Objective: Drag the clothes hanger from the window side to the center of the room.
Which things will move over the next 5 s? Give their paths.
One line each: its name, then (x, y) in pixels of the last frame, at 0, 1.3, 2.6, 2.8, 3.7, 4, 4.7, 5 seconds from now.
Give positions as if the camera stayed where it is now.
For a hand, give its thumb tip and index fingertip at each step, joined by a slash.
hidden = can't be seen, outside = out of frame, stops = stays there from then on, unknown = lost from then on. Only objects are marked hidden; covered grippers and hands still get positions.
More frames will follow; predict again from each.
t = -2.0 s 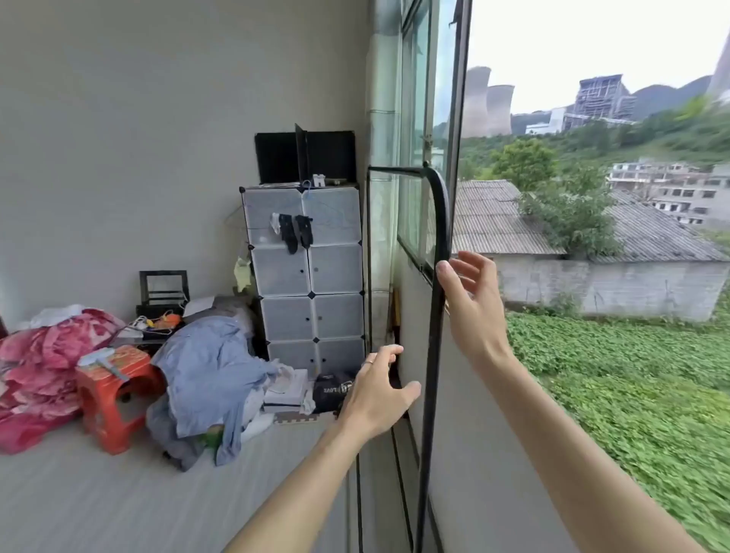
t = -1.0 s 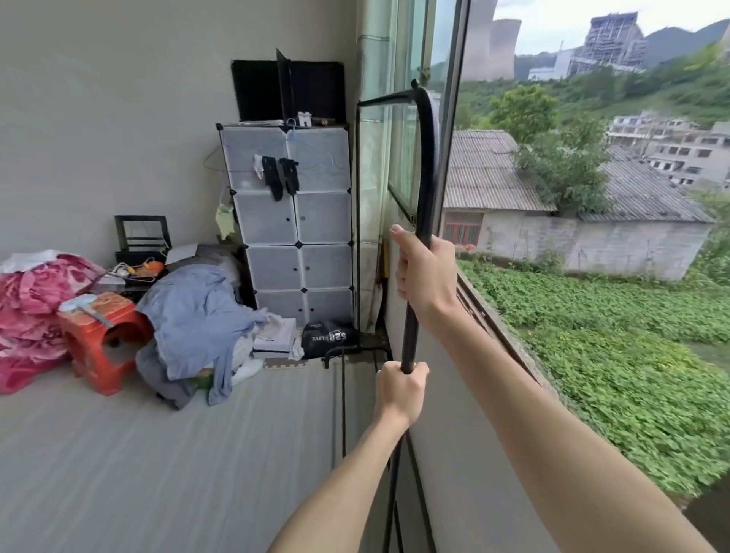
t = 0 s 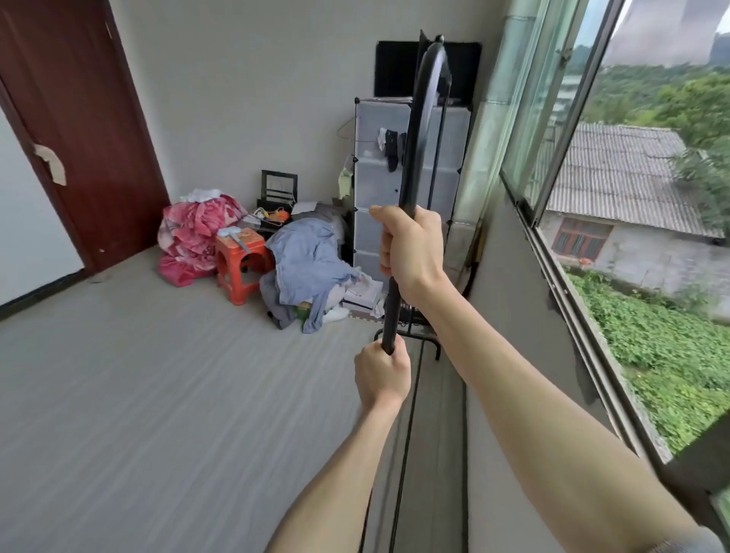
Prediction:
black metal clothes rack: (392, 310) (178, 360) (122, 296) (128, 277) (102, 230) (65, 216) (54, 186) (29, 181)
left hand: (396, 335)/(401, 366) (206, 389)/(220, 422) (141, 333)/(162, 349) (149, 312)/(171, 325) (113, 266)/(135, 269) (81, 255)/(102, 257) (65, 219)/(83, 219) (41, 210)/(56, 218)
right hand: (375, 214)/(398, 235) (81, 265)/(121, 298) (39, 225)/(97, 213) (56, 209)/(111, 198) (39, 174)/(79, 165) outside/(41, 154) (4, 142)/(35, 135) outside/(1, 134)

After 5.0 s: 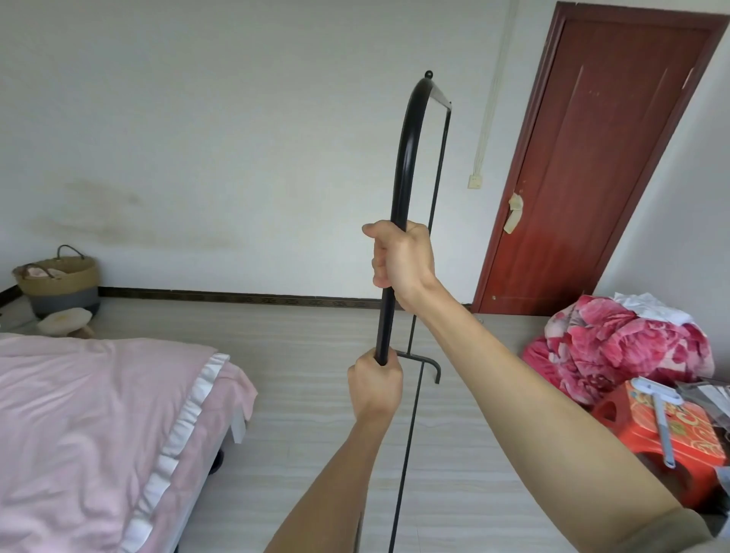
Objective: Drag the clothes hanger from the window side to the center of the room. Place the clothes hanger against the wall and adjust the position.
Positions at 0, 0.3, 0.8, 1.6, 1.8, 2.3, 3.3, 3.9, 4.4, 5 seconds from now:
black metal clothes rack: (387, 317) (378, 279) (362, 240) (346, 215) (339, 209) (342, 201) (329, 200) (327, 199) (336, 210) (336, 210)
left hand: (386, 348)/(386, 376) (382, 308)/(373, 320) (361, 272)/(354, 276) (343, 240)/(339, 240) (335, 233)/(332, 233) (337, 221)/(335, 220) (326, 215)/(330, 208) (324, 215)/(329, 210) (329, 237)/(324, 238) (349, 254)/(340, 262)
right hand: (369, 236)/(390, 246) (364, 197)/(382, 209) (362, 164)/(367, 175) (342, 150)/(340, 159) (335, 146)/(331, 155) (339, 142)/(333, 151) (327, 139)/(319, 147) (324, 137)/(316, 147) (336, 161)/(337, 166) (401, 230)/(402, 233)

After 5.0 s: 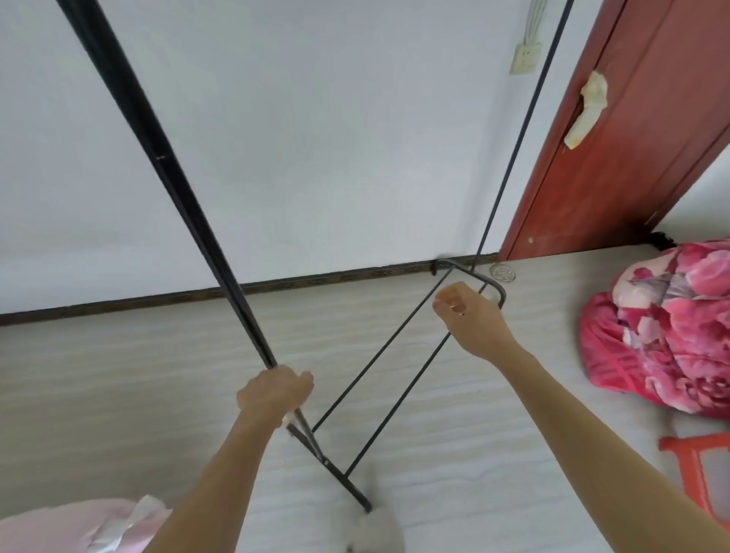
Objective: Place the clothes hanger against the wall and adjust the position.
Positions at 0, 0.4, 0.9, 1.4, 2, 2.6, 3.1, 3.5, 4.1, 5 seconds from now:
black metal clothes rack: (237, 299) (237, 299) (237, 299) (237, 299) (567, 61) (609, 59) (612, 52) (612, 52) (612, 52) (287, 213)
left hand: (305, 375)/(288, 395) (455, 246)/(442, 246) (538, 152)/(530, 148) (545, 101)/(533, 94) (551, 94)/(545, 98) (591, 89)/(581, 91) (570, 116)/(563, 115) (534, 129)/(524, 130) (505, 258)/(481, 256) (340, 275)/(331, 280)
right hand: (435, 299)/(435, 299) (507, 228)/(501, 227) (595, 125)/(591, 123) (573, 41)/(576, 35) (567, 27)/(562, 38) (612, 22)/(606, 34) (602, 71)/(602, 71) (554, 99)/(545, 99) (532, 178)/(514, 177) (321, 209)/(315, 217)

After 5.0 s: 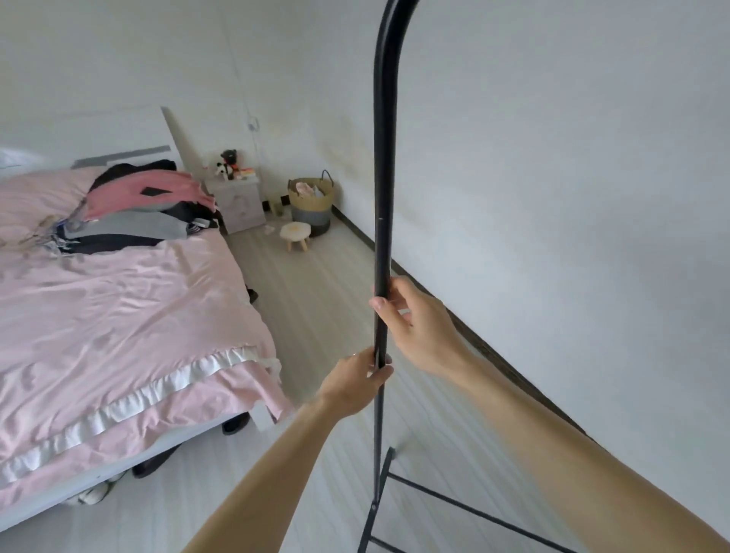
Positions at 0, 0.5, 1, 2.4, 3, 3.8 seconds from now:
black metal clothes rack: (382, 283) (403, 280) (436, 212) (524, 166) (511, 173) (532, 140)
left hand: (390, 364)/(389, 361) (407, 313)/(403, 317) (438, 241)/(434, 246) (514, 192)/(513, 197) (500, 193)/(504, 197) (537, 75)/(545, 85)
right hand: (377, 298)/(379, 301) (405, 244)/(406, 243) (439, 179)/(441, 180) (531, 138)/(535, 140) (515, 150)/(519, 151) (516, 147)/(520, 154)

